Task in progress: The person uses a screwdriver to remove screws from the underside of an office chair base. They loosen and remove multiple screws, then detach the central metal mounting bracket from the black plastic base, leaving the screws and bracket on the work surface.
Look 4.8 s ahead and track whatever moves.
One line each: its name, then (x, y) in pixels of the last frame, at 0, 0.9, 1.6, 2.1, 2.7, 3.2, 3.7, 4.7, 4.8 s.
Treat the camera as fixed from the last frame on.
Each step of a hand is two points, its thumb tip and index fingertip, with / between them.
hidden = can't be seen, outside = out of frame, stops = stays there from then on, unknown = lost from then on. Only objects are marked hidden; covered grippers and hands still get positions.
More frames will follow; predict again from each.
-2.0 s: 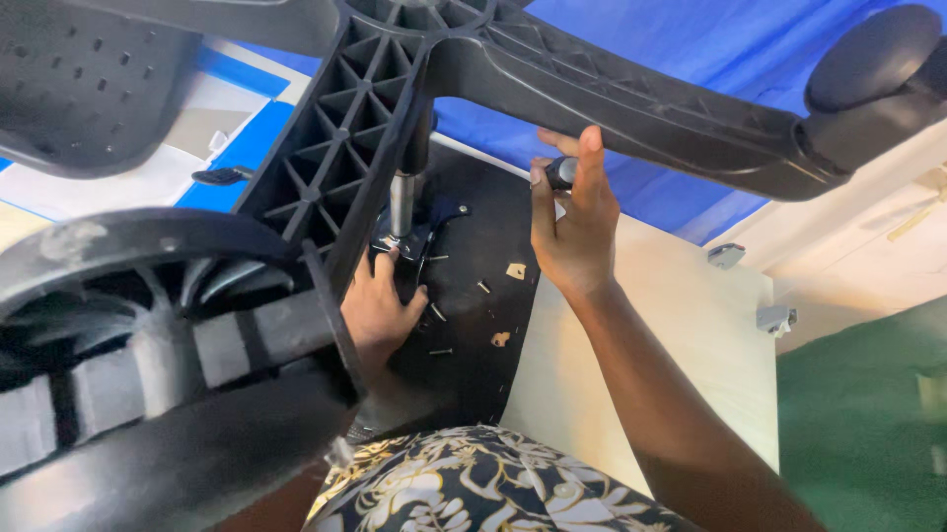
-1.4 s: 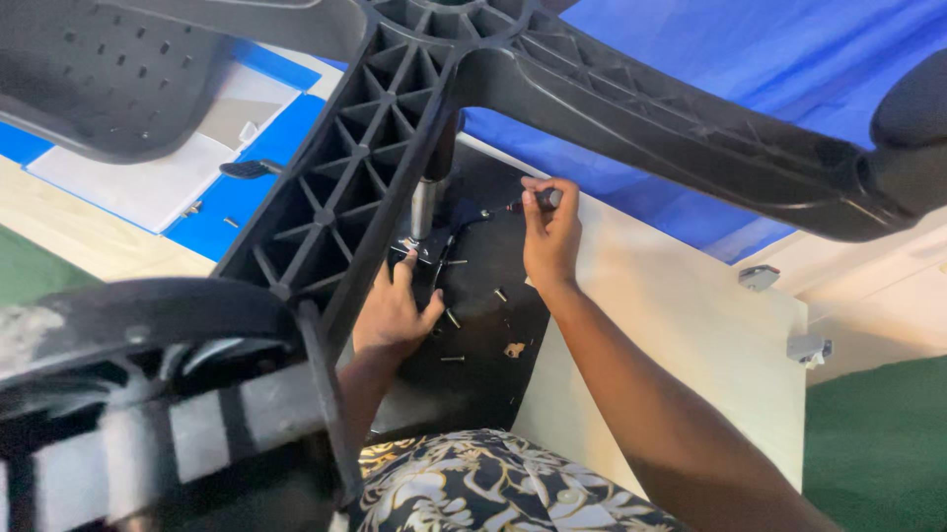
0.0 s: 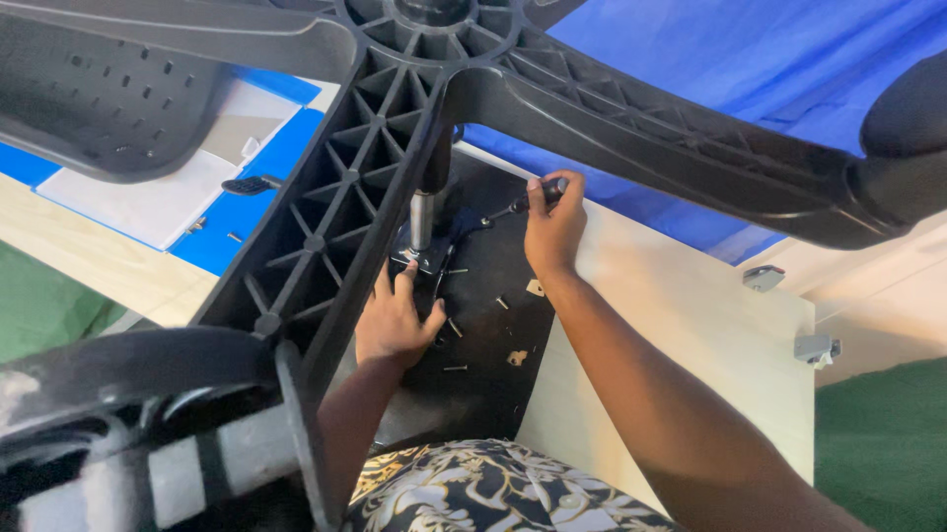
screwdriver with dark red handle: (525, 201) (510, 189) (510, 188) (513, 187) (510, 183) (502, 182) (505, 183) (516, 190) (518, 193)
right hand: (532, 180)/(548, 181) (511, 174)/(531, 155) (521, 162)/(525, 149) (532, 155)/(536, 142) (525, 158)/(521, 139) (508, 160)/(509, 138) (512, 163)/(514, 142) (526, 168)/(537, 150) (526, 170)/(536, 153)

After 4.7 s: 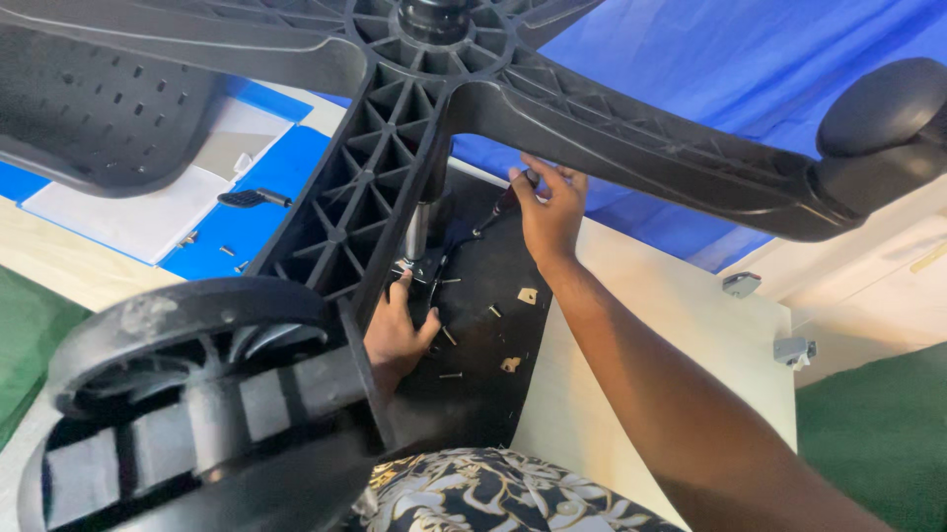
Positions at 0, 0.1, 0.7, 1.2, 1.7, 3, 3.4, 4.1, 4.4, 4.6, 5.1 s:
screwdriver with dark red handle: (507, 199) (509, 202) (510, 202) (534, 208) (483, 207) hidden hidden (486, 221) (477, 275) (469, 283) (444, 285)
office chair seat with wheeled base: (422, 266) (422, 266) (422, 266) (422, 266) (422, 266) (422, 266) (422, 266) (422, 266) (422, 266) (422, 266) (410, 288)
left hand: (433, 311)/(406, 272) (432, 311)/(406, 272) (432, 314)/(402, 273) (431, 313)/(400, 275) (435, 316)/(404, 292) (434, 304)/(399, 265) (433, 308)/(399, 277) (432, 305)/(400, 264) (432, 312)/(399, 273) (427, 312)/(393, 270) (392, 345)/(383, 326)
right hand: (516, 178)/(526, 160) (517, 180)/(525, 164) (518, 182)/(529, 161) (511, 206)/(526, 197) (468, 218)/(485, 210) (461, 226)/(466, 218) (464, 227)/(467, 218) (466, 229)/(481, 242) (460, 287)/(472, 296) (456, 293)/(465, 296) (434, 295)/(442, 282)

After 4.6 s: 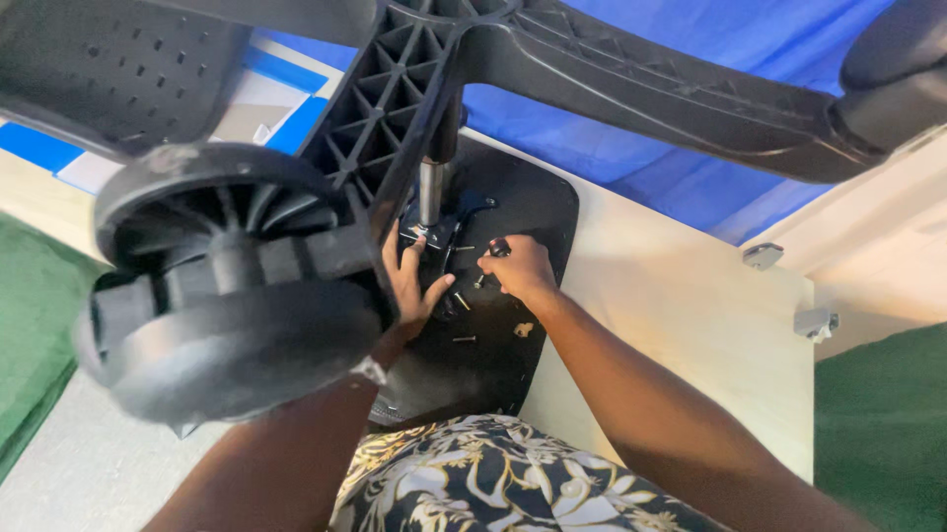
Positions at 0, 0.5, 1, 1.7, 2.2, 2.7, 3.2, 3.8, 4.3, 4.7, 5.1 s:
screwdriver with dark red handle: (494, 253) (469, 253) (476, 248) (387, 256) (380, 257) (384, 266) (379, 272) (379, 277) (379, 248) (352, 234) (344, 236)
office chair seat with wheeled base: (432, 239) (434, 256) (426, 258) (445, 235) (467, 215) (448, 206) stops
left hand: (451, 277)/(420, 233) (414, 309)/(406, 291) (403, 319)/(368, 277) (356, 300)/(346, 276) (348, 295)/(337, 267) (350, 305)/(344, 286) (352, 303)/(345, 292) (353, 299)/(347, 285) stops
right hand: (480, 262)/(489, 266) (458, 262)/(467, 251) (459, 253)/(470, 249) (377, 269)/(386, 281) (368, 271)/(368, 277) (368, 279)/(370, 284) (359, 285)/(362, 289) (354, 288)/(365, 293) (384, 225)/(396, 190) (357, 220)/(376, 184) (344, 223)/(362, 189)

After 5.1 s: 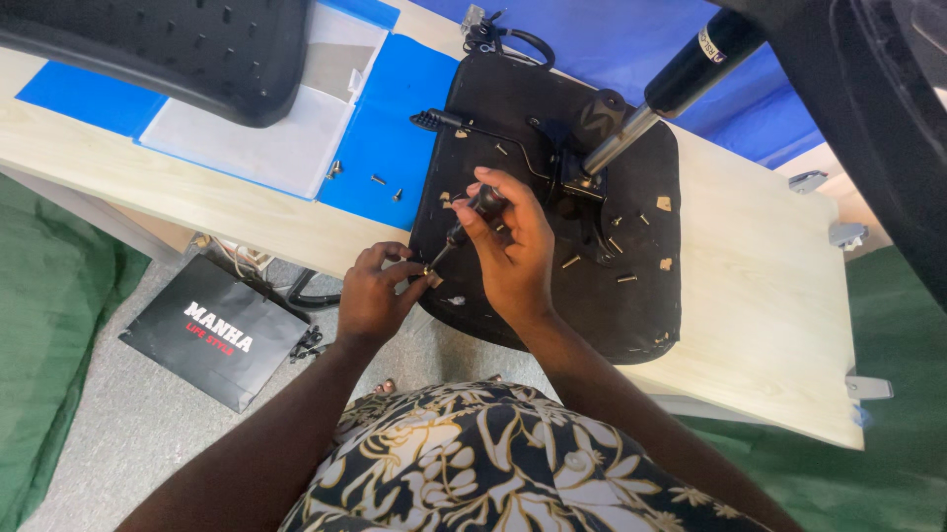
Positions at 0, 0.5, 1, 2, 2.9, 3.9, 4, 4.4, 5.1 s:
screwdriver with dark red handle: (462, 229) (450, 226) (455, 222) (441, 232) (441, 221) stops
right hand: (462, 215)/(480, 175) (461, 209)/(463, 176) (464, 202)/(469, 161) (440, 213)/(442, 179) (439, 204)/(438, 171) (444, 198)/(446, 169) (467, 196)/(454, 162) (457, 198)/(455, 159) (448, 208)/(448, 165)

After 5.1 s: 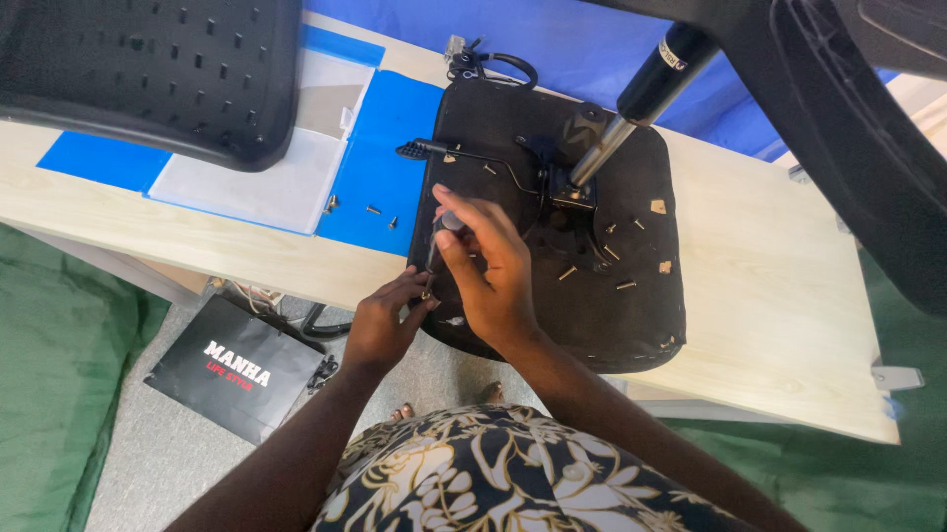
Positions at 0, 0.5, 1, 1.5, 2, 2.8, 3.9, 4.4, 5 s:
left hand: (432, 305)/(427, 290) (431, 303)/(426, 288) (429, 303)/(428, 283) (430, 303)/(421, 269) (431, 304)/(398, 245) (433, 305)/(425, 274) (433, 303)/(422, 273) (431, 304)/(423, 272) (437, 310)/(425, 282)

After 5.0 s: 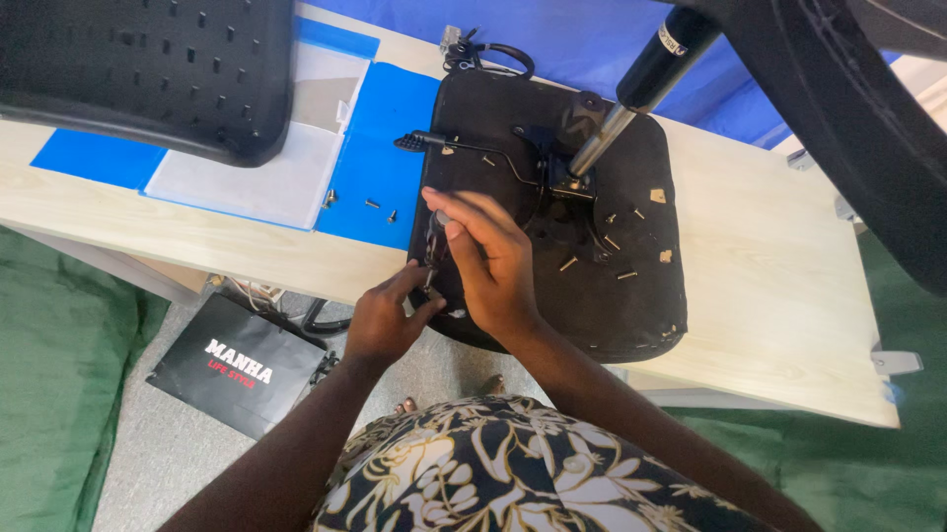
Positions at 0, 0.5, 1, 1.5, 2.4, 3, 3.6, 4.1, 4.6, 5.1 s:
screwdriver with dark red handle: (435, 242) (461, 241) (513, 268) (508, 263) (476, 260) (466, 259) (465, 259) (461, 254) (452, 259) (451, 262)
right hand: (445, 223)/(429, 191) (478, 218)/(480, 182) (558, 259)/(554, 262) (543, 257)/(557, 245) (487, 247)/(497, 212) (473, 249)/(485, 209) (472, 247)/(486, 209) (486, 244)/(476, 200) (466, 244)/(459, 213) (464, 248)/(457, 216)

